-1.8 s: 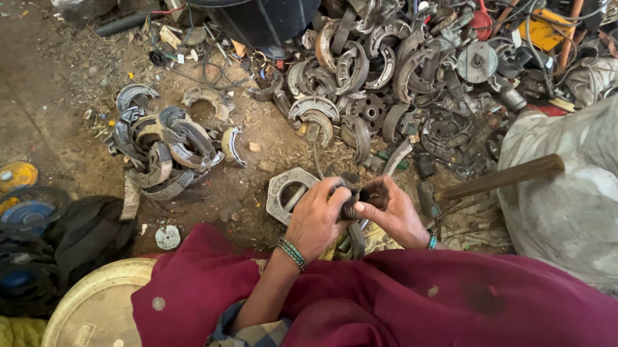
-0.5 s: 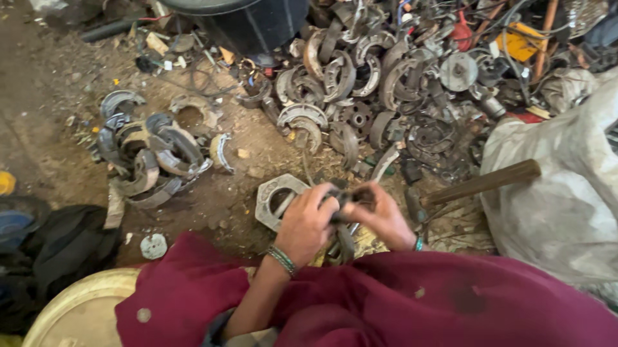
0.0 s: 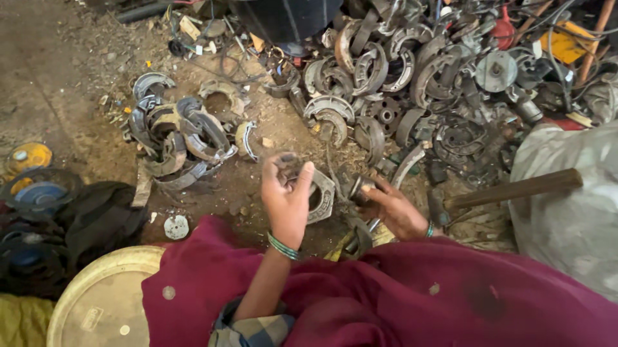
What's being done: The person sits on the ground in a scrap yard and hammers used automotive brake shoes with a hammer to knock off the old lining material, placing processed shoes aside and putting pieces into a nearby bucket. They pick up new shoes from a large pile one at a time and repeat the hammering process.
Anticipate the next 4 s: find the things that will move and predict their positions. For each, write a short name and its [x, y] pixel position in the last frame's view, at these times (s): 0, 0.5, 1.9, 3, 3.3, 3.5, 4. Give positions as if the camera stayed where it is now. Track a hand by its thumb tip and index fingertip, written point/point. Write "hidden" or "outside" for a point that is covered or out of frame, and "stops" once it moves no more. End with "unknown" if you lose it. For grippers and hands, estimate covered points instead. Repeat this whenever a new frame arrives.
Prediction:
dark grooved cylindrical metal part: [362, 190] hidden [329, 198] [328, 200] [327, 190] [329, 191] [332, 194]
left hand: [308, 166]/[294, 158] [296, 165]/[291, 162] [295, 165]/[289, 159] [300, 170]/[295, 164] stops
right hand: [370, 189]/[363, 176] [338, 207]/[342, 175] [331, 214]/[323, 190] [330, 219]/[330, 193] [332, 209]/[329, 184] [331, 217]/[322, 194] [332, 212]/[327, 187]

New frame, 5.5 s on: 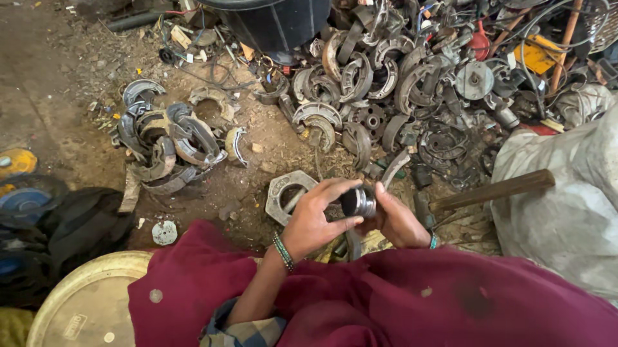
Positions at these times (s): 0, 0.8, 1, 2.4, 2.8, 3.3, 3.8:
dark grooved cylindrical metal part: [358, 201] [357, 200] [361, 198] [362, 204] [359, 206] [352, 200] [373, 213]
left hand: [359, 223]/[358, 182] [360, 216]/[352, 181] [360, 225]/[363, 191] [361, 222]/[355, 193] [360, 216]/[351, 193] [346, 199]/[337, 189] [366, 234]/[372, 203]
right hand: [382, 183]/[353, 194] [376, 211]/[362, 180] [381, 206]/[366, 179] [384, 193]/[366, 189] [382, 197]/[365, 196] [369, 216]/[352, 193] [391, 191]/[371, 201]

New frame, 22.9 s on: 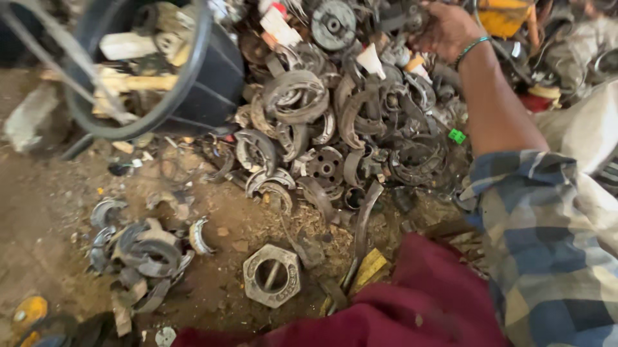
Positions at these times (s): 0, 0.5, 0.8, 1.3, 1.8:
round metal disc with short shaft: [413, 19] outside [242, 106] [292, 211] [297, 235]
right hand: outside/[408, 4] outside [244, 72]/[238, 86] [310, 195]/[305, 197] [322, 234]/[316, 221]

